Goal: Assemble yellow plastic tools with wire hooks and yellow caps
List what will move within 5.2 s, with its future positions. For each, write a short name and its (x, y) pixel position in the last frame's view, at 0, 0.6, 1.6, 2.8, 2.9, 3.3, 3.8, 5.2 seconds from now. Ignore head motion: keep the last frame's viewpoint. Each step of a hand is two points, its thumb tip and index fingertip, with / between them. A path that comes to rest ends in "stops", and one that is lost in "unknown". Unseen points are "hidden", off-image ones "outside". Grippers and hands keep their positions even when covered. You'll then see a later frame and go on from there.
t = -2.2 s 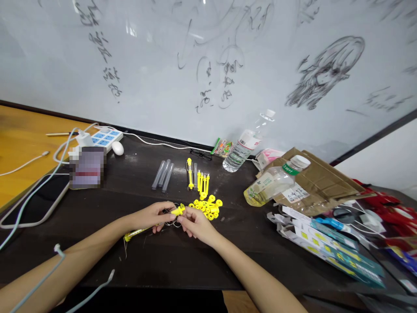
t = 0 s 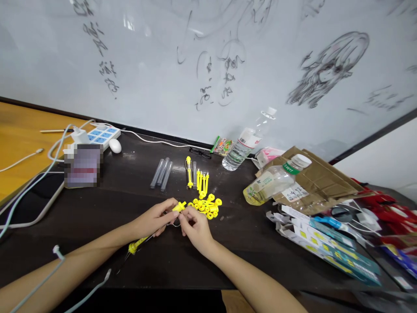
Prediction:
yellow spring tool with clear tube and hook: (158, 228) (159, 228) (156, 233) (156, 237) (157, 237) (154, 235) (153, 236) (149, 238)
left hand: (180, 212)/(176, 216) (179, 209)/(182, 212) (179, 214)/(186, 205) (182, 218)/(189, 215) (182, 218)/(189, 216) (182, 220)/(187, 216) (182, 221)/(189, 215) (180, 207)/(183, 212)
right hand: (179, 214)/(182, 224) (184, 216)/(183, 227) (177, 216)/(176, 212) (180, 219)/(181, 219) (179, 219)/(180, 220) (177, 218)/(178, 218) (176, 221)/(177, 219) (176, 213)/(181, 214)

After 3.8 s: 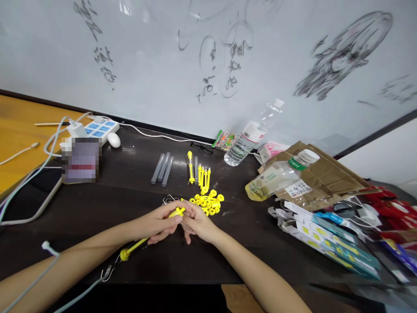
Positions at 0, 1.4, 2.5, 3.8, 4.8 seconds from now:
yellow spring tool with clear tube and hook: (154, 233) (150, 235) (177, 200) (170, 203) (161, 211)
left hand: (184, 217)/(191, 212) (182, 204)/(184, 209) (169, 191)/(174, 197) (176, 208)/(187, 194) (177, 214)/(190, 207)
right hand: (177, 218)/(178, 215) (178, 209)/(182, 211) (193, 198)/(192, 196) (187, 197)/(187, 197) (184, 208)/(184, 209)

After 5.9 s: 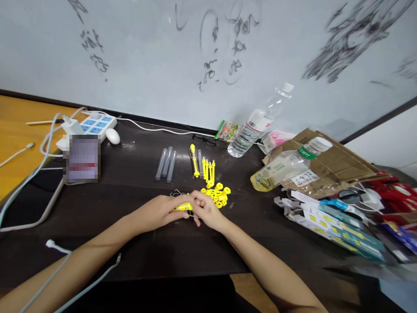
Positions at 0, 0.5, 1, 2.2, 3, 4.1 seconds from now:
left hand: (187, 215)/(196, 204) (187, 212)/(191, 194) (184, 213)/(187, 205) (182, 203)/(184, 204) (185, 210)/(181, 208) (189, 216)/(179, 205)

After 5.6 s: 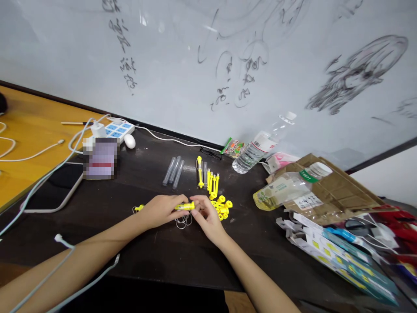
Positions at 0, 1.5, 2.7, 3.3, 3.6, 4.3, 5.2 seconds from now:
yellow spring tool with clear tube and hook: (166, 208) (158, 206) (151, 206) stops
left hand: (188, 213)/(186, 206) (184, 208)/(186, 203) (183, 210)/(188, 207) (195, 238)/(189, 234) (196, 258)/(189, 247) (195, 262)/(189, 246) (194, 258)/(190, 244)
right hand: (192, 210)/(191, 200) (196, 213)/(195, 212) (198, 214)/(202, 218) (200, 204)/(204, 210) stops

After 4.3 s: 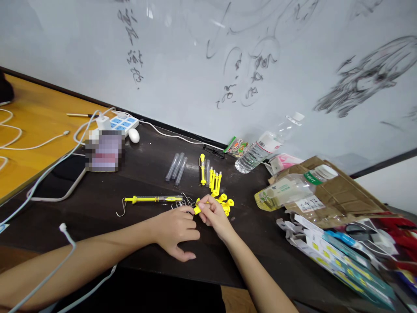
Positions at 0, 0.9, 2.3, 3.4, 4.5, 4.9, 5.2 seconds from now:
yellow round cap: (197, 210) (198, 208) (202, 217) (198, 209) (205, 214) (198, 217) (197, 218)
left hand: (195, 256)/(190, 240) (195, 252)/(191, 239) (191, 231)/(185, 230) (194, 255)/(189, 243) (191, 218)/(186, 218) (199, 224)/(201, 214) (197, 221)/(200, 216)
right hand: (199, 203)/(201, 207) (200, 202)/(203, 206) (200, 220)/(204, 218) (200, 203)/(204, 209) (201, 216)/(202, 217) (200, 210)/(201, 212) (198, 209)/(196, 212)

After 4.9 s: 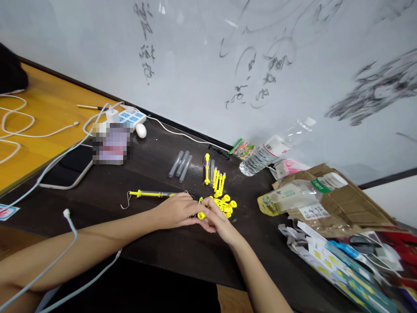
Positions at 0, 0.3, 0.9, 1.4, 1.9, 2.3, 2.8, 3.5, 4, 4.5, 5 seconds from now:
yellow round cap: (201, 215) (200, 216) (192, 197) (186, 195) (187, 196) (187, 194) (191, 199) (191, 197) (187, 194) (191, 193) (193, 194)
metal wire hook: hidden hidden hidden hidden (191, 211) (193, 204) (195, 204) (194, 202) (194, 200) stops
left hand: (202, 222)/(204, 212) (200, 219)/(203, 214) (193, 200)/(198, 196) (188, 198)/(190, 195) (190, 195)/(193, 202) (190, 193)/(191, 198) (196, 196)/(193, 200) (195, 194)/(193, 198) (193, 200)/(192, 199) (195, 190)/(193, 195) (197, 191)/(195, 194)
right hand: (203, 208)/(204, 210) (202, 207)/(198, 210) (184, 225)/(186, 220) (193, 209)/(195, 212) (196, 212)/(195, 212) (196, 208)/(195, 207) (199, 205)/(196, 207) (198, 207)/(195, 209) (199, 206)/(195, 209) stops

